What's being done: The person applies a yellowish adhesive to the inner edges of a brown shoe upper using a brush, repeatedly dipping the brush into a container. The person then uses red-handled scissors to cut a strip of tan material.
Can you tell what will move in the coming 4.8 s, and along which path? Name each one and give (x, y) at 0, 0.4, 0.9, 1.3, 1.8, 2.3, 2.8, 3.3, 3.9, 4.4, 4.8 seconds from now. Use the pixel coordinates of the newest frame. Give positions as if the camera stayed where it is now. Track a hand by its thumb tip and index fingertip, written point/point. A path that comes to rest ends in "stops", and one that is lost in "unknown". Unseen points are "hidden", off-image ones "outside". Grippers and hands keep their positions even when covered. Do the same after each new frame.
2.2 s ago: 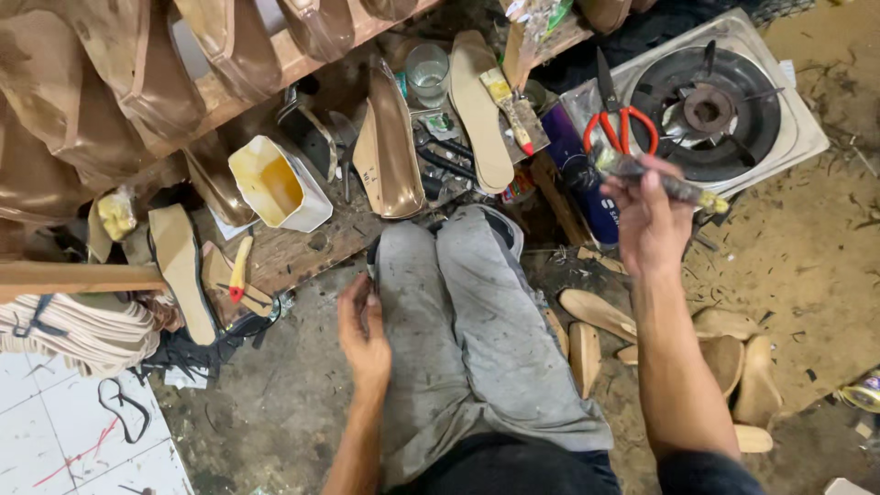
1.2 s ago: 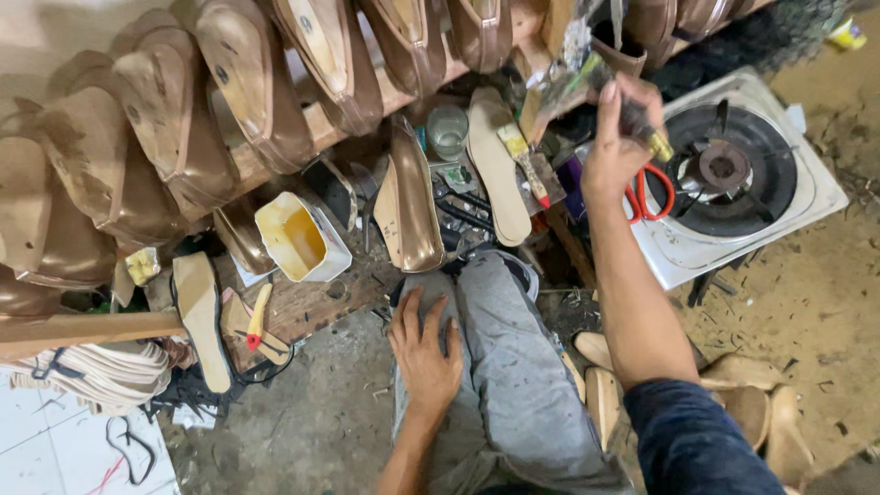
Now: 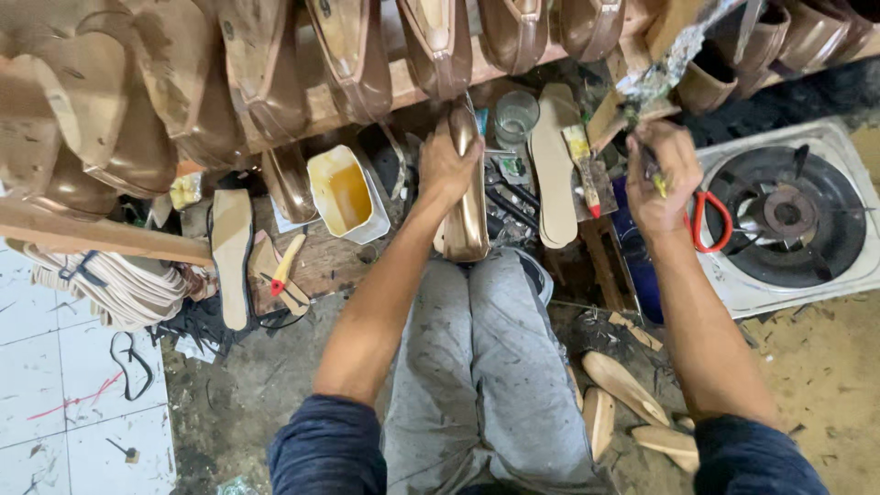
bronze shoe on a last: (465, 186) (467, 234) (443, 309) (442, 331) (436, 329) (431, 349) (422, 359) (473, 407) (394, 431) (321, 440) (318, 413)
black glue brush with yellow tip: (646, 158) (696, 150) (733, 130) (664, 150) (724, 134) (655, 165) (665, 144) (644, 236) (627, 282) (539, 306) (432, 204)
left hand: (484, 136)/(451, 109) (459, 208)/(444, 172) (437, 313)/(399, 279) (442, 345)/(403, 308) (410, 350)/(395, 326) (389, 380)/(378, 335) (363, 383)/(375, 331) (451, 430)/(454, 362) (312, 468)/(411, 393) (265, 486)/(291, 367) (261, 422)/(294, 354)
right hand: (638, 140)/(644, 137) (672, 122)/(683, 118) (710, 104)/(722, 101) (672, 118)/(680, 120) (687, 118)/(697, 119) (646, 143)/(651, 134) (645, 136)/(650, 130) (649, 226)/(632, 220) (628, 289)/(618, 260) (530, 308)/(516, 291) (420, 207)/(412, 210)

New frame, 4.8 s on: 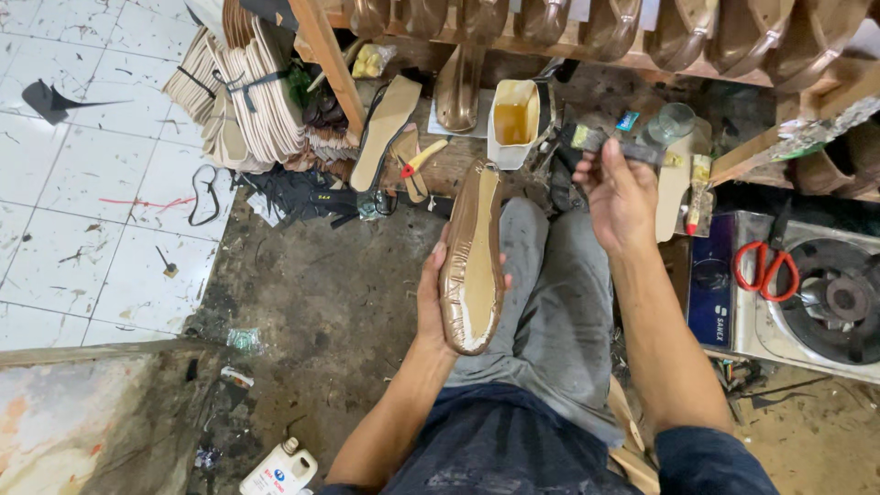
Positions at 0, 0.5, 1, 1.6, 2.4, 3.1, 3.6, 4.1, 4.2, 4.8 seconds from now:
bronze shoe on a last: (473, 261) (468, 260) (464, 259) (471, 247) (523, 242) (531, 246) (528, 242) stops
black glue brush with yellow tip: (622, 147) (522, 120) (535, 100) (654, 76) (648, 223) (649, 215) (630, 252) (634, 249) (631, 239) (602, 301)
left hand: (436, 247)/(459, 217) (436, 250)/(447, 228) (432, 250)/(442, 229) (432, 245)/(446, 210) (482, 259)/(487, 199) (491, 258)/(495, 202) (489, 252)/(492, 203) (494, 253)/(494, 203) (494, 252)/(496, 204) (490, 244)/(493, 202)
right hand: (610, 146)/(600, 147) (517, 136)/(520, 121) (529, 119)/(534, 110) (613, 100)/(612, 99) (589, 210)/(603, 193) (592, 202)/(607, 182) (574, 236)/(588, 216) (579, 230)/(591, 212) (580, 226)/(594, 208) (563, 288)/(572, 262)

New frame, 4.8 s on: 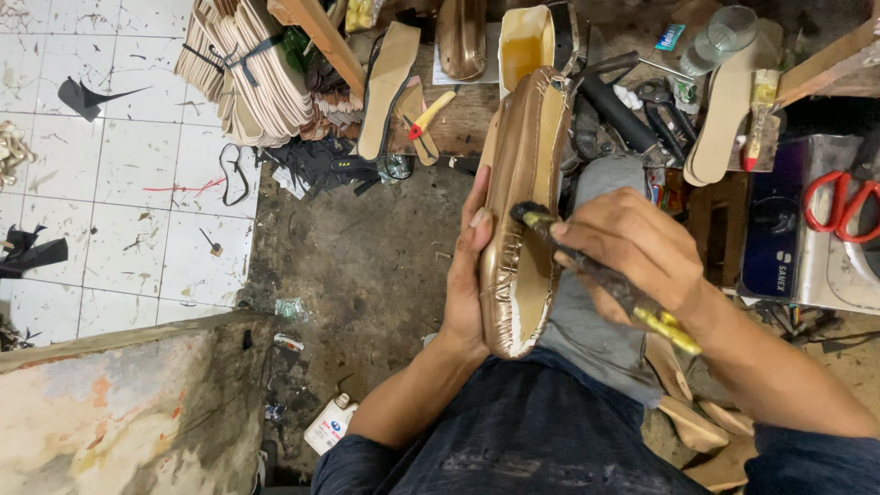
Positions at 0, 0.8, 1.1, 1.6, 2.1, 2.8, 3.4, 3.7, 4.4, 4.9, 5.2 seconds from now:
bronze shoe on a last: (524, 210) (527, 214) (528, 212) (531, 213) (535, 219) (490, 236) (463, 236) (465, 224) (507, 189) (516, 191) (517, 194)
black glue brush with yellow tip: (605, 278) (643, 200) (624, 215) (631, 199) (660, 126) (614, 5) (518, 48) (549, 34) (609, 255) (613, 283) (609, 313)
left hand: (481, 219)/(489, 167) (487, 223)/(494, 171) (491, 221)/(495, 166) (493, 223)/(497, 170) (493, 229)/(499, 174) (451, 240)/(466, 197) (419, 239)/(437, 201) (420, 227)/(440, 188) (462, 195)/(478, 141) (473, 196)/(491, 139) (472, 196)/(490, 144)
right hand: (562, 264)/(569, 235) (578, 235)/(576, 214) (574, 246)/(572, 229) (575, 237)/(575, 218) (605, 160)/(604, 155) (573, 29)/(577, 20) (531, 72)/(539, 57) (553, 66)/(567, 46) (545, 231)/(552, 211) (568, 248)/(557, 223) (556, 278)/(549, 244)

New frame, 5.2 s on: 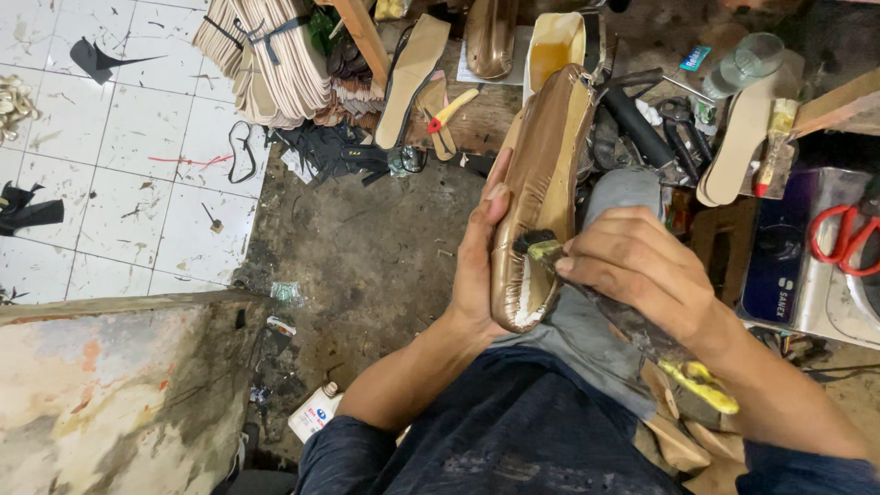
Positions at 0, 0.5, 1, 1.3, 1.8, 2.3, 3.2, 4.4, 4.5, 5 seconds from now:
bronze shoe on a last: (539, 197) (543, 201) (546, 198) (550, 198) (549, 203) (512, 249) (499, 222) (578, 213) stops
black glue brush with yellow tip: (626, 320) (611, 343) (658, 196) (659, 167) (665, 141) (567, 60) (649, 49) (718, 276) (695, 293) (684, 299)
left hand: (496, 193)/(516, 145) (504, 191)/(525, 143) (506, 197)/(522, 147) (511, 201)/(524, 152) (510, 202)/(522, 156) (473, 235)/(499, 205) (531, 267)/(467, 189) (601, 281)/(549, 222) (603, 280)/(544, 218) (600, 285)/(548, 213)
right hand: (574, 282)/(571, 246) (580, 295)/(568, 265) (591, 236)/(589, 211) (596, 220)/(598, 197) (605, 188)/(607, 165) (565, 76)/(573, 59) (606, 93)/(613, 83) (630, 243)/(644, 225) (627, 252)/(640, 232) (625, 257)/(638, 237)

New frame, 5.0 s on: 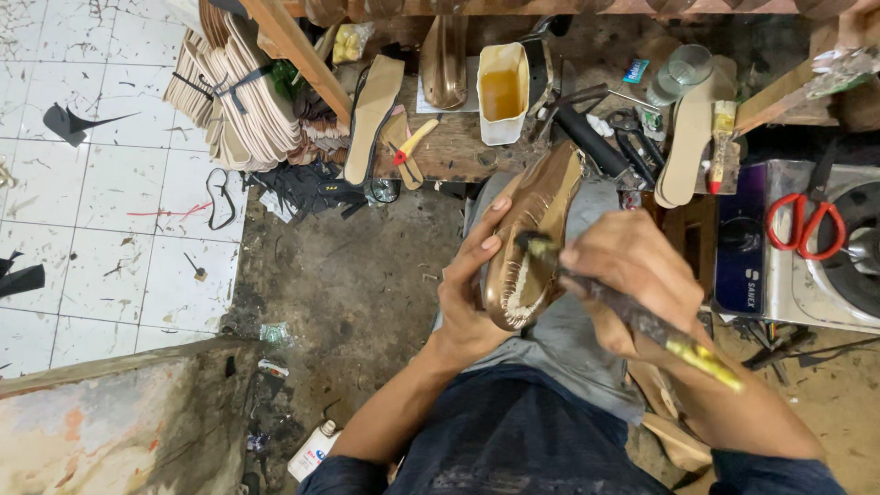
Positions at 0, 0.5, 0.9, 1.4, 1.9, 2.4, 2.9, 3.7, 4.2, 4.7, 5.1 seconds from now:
bronze shoe on a last: (529, 237) (528, 240) (510, 238) (495, 239) (483, 233) (493, 233) (582, 216) (575, 207) (570, 206) (570, 210) (572, 214)
black glue brush with yellow tip: (630, 311) (624, 316) (659, 285) (535, 64) (509, 56) (669, 71) (727, 290) (737, 235) (700, 296) (688, 298) (682, 324)
left hand: (560, 301)/(497, 240) (559, 300)/(490, 242) (542, 288)/(480, 224) (524, 282)/(466, 219) (513, 278)/(445, 209) (521, 281)/(456, 220) (610, 280)/(543, 223) (598, 273)/(545, 205) (593, 270)/(543, 198) stops
right hand: (573, 275)/(580, 256) (556, 290)/(555, 263) (575, 275)/(574, 252) (523, 87)/(542, 79) (512, 85)/(524, 75) (641, 94)/(633, 76) (650, 259)/(673, 241) (646, 225)/(661, 208) (621, 259)/(636, 239) (610, 258)/(624, 242) (601, 268)/(620, 254)

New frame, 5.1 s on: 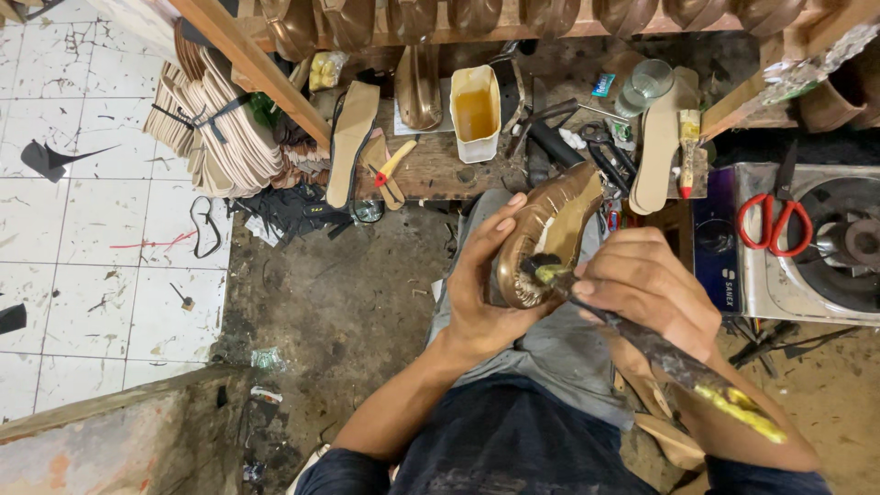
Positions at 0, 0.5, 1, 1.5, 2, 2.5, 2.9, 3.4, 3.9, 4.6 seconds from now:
bronze shoe on a last: (545, 238) (546, 240) (548, 244) (544, 254) (530, 252) (472, 249) (472, 244) (480, 246) (508, 238) (522, 243)
black glue brush with yellow tip: (653, 348) (646, 352) (640, 350) (650, 335) (623, 316) (478, 105) (476, 89) (499, 89) (631, 278) (640, 298)
left hand: (567, 296)/(511, 223) (565, 301)/(511, 223) (562, 303)/(512, 222) (569, 308)/(519, 217) (552, 304)/(504, 211) (498, 290)/(443, 220) (499, 288)/(443, 216) (503, 286)/(445, 221) (531, 290)/(470, 212) (543, 298)/(488, 206)
right hand: (574, 293)/(589, 280) (576, 300)/(583, 282) (565, 308)/(576, 287) (586, 288)/(584, 270) (566, 291)/(558, 272) (480, 119)/(481, 104) (477, 109)/(487, 97) (496, 117)/(506, 97) (560, 260)/(575, 241) (570, 271)/(577, 250)

